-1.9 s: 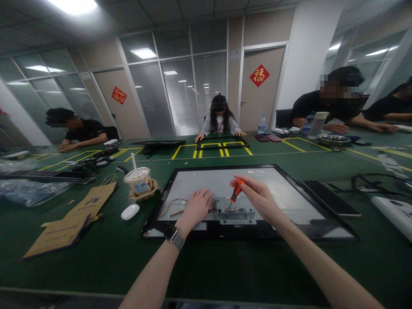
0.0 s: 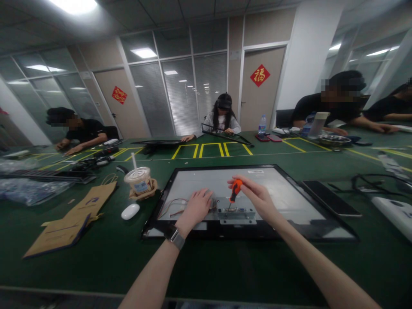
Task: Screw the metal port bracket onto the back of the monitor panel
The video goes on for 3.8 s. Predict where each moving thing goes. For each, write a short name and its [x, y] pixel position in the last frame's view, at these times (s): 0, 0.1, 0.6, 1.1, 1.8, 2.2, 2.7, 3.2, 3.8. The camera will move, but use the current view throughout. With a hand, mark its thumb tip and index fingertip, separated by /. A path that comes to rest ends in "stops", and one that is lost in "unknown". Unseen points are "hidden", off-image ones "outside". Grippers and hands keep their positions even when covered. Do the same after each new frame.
right hand: [241, 185]/[232, 179] [238, 189]/[231, 183] [237, 190]/[233, 185] [237, 188]/[233, 182] [239, 186]/[239, 188] [242, 184]/[233, 181] stops

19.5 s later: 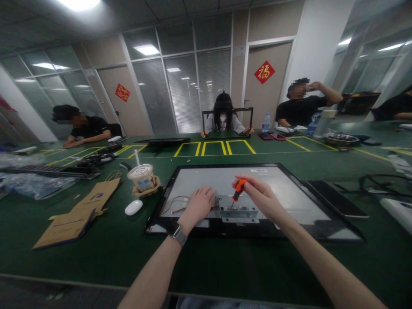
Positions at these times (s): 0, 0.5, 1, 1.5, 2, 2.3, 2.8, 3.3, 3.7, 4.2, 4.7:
right hand: [244, 184]/[235, 178] [245, 182]/[237, 180] [246, 182]/[236, 176] [242, 186]/[238, 184] [244, 185]/[239, 188] [247, 180]/[240, 181] [246, 181]/[240, 181] [248, 180]/[237, 175] [245, 183]/[235, 175] [241, 186]/[235, 179] [240, 187]/[236, 179]

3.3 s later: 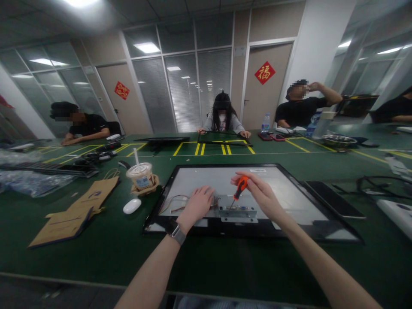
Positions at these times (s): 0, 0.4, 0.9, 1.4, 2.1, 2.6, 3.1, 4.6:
orange and black screwdriver: [238, 191] [237, 192] [237, 193] [238, 193] [258, 186] [253, 188] stops
right hand: [247, 180]/[236, 175] [245, 183]/[234, 175] [240, 186]/[235, 178] [240, 187]/[235, 179] [257, 175]/[256, 165] [251, 179]/[248, 173] [250, 180]/[246, 174] [252, 178]/[249, 173]

